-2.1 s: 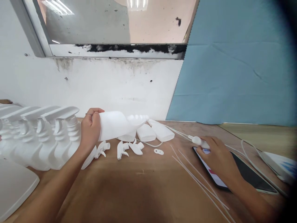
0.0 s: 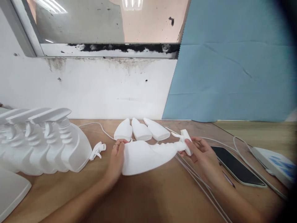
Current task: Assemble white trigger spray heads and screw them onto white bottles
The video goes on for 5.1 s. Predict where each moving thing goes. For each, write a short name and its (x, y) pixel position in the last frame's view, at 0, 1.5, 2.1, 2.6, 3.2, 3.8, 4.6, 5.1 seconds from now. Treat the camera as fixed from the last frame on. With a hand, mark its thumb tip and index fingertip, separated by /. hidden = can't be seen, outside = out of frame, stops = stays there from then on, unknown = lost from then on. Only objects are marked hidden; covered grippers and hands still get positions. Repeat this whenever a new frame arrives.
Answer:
white plastic bottle: (145, 157) (162, 195) (146, 193) (144, 196) (138, 198) stops
white trigger spray head with tube: (185, 142) (154, 129) (139, 144) (135, 146) stops
left hand: (126, 145)/(129, 147) (144, 173)/(146, 160) (145, 181)/(134, 166) (130, 150)/(128, 140) (130, 150)/(129, 144) stops
right hand: (187, 140)/(189, 139) (157, 127)/(157, 131) (141, 145)/(140, 151) (138, 149)/(133, 157) (137, 153)/(130, 160) (137, 153)/(131, 173) (138, 152)/(132, 168) (137, 152)/(130, 166)

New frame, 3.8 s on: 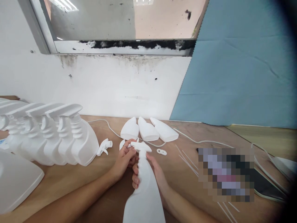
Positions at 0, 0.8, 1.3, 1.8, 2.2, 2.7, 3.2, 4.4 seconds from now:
right hand: (145, 152)/(139, 172) (145, 151)/(139, 167) (144, 152)/(138, 165) (146, 152)/(136, 166) (145, 152)/(139, 166) (147, 152)/(139, 160) (148, 151)/(139, 159) (145, 160)/(143, 166)

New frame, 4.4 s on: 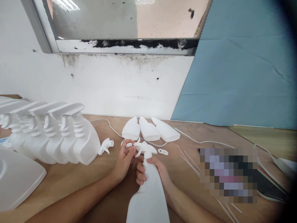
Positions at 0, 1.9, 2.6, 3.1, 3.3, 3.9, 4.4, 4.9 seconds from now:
white plastic bottle: (149, 197) hidden (21, 186) stops
white trigger spray head: (106, 146) (106, 146) (109, 145) (112, 154) (123, 168) (142, 174) (140, 178) (143, 179)
small white ring washer: hidden hidden hidden hidden hidden (161, 163) (144, 176) (146, 176)
small white ring washer: (160, 151) (160, 151) (161, 152) (152, 162) stops
right hand: (147, 160)/(144, 166) (137, 168)/(129, 163) (161, 163)/(157, 153) (158, 167)/(149, 161) (158, 167)/(150, 166) (162, 160)/(158, 157) (153, 180)/(143, 178) (150, 187)/(144, 175)

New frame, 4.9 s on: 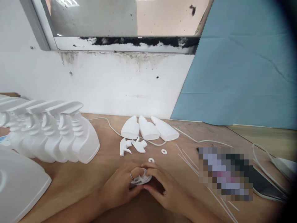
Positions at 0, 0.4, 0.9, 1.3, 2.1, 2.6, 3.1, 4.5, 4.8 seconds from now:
thin translucent dip tube: hidden hidden hidden (204, 184) (204, 184) (179, 188) (178, 140) (181, 153) (178, 151)
left hand: (142, 186)/(148, 178) (140, 184)/(147, 179) (140, 184)/(146, 182) (139, 184)/(142, 180) (139, 184)/(141, 179) (139, 186)/(146, 171) (140, 186)/(148, 174) (140, 186)/(148, 176) (141, 187)/(149, 176)
right hand: (148, 185)/(143, 174) (149, 184)/(142, 176) (150, 185)/(142, 181) (155, 171)/(149, 162) (172, 164)/(169, 162) (160, 155)/(159, 158) (160, 157)/(155, 157) (152, 172)/(150, 178) (151, 172)/(150, 178)

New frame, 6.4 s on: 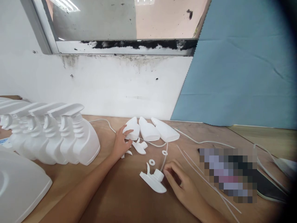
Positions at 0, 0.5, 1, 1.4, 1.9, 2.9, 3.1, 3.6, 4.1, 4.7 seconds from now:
white trigger spray head: (154, 180) (158, 178) (219, 142) (238, 139) (207, 143) (165, 144) (150, 145) (144, 145) (145, 148) (145, 149)
white plastic bottle: (132, 129) (130, 129) (124, 126) (127, 131) (142, 139) (159, 193) (150, 195) (144, 195) (145, 198) (145, 198)
thin translucent dip tube: (166, 157) (166, 143) (179, 144) (195, 138) (188, 146) hidden hidden hidden hidden hidden
left hand: (129, 139)/(133, 131) (132, 141)/(129, 129) (109, 128)/(116, 129) (110, 128)/(116, 132) (116, 131)/(123, 132) (142, 150)/(152, 154) (143, 148)/(140, 143) (140, 144)/(139, 140) (142, 147)/(141, 144) (142, 148)/(142, 145)
right hand: (167, 171)/(165, 176) (170, 179)/(159, 169) (210, 149)/(206, 140) (237, 142)/(231, 136) (203, 146)/(197, 143) (168, 148)/(162, 149) (154, 151)/(146, 154) (147, 152)/(138, 161) (146, 154)/(138, 169) (147, 153)/(140, 170)

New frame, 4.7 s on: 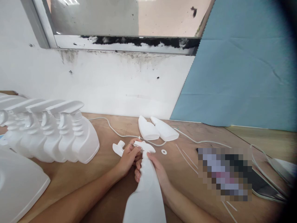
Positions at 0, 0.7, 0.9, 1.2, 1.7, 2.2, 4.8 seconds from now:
white plastic bottle: (146, 197) (147, 198) (147, 198) (148, 198) (148, 198) (149, 199) (35, 191)
left hand: (142, 147)/(142, 143) (142, 147)/(141, 144) (142, 148)/(141, 144) (142, 148)/(142, 145) (142, 148)/(142, 145) (143, 149)/(143, 146) (106, 202)/(115, 187)
right hand: (147, 152)/(140, 168) (150, 151)/(140, 165) (149, 151)/(140, 166) (149, 151)/(140, 166) (148, 151)/(142, 168) (149, 152)/(143, 164) (151, 165)/(145, 162)

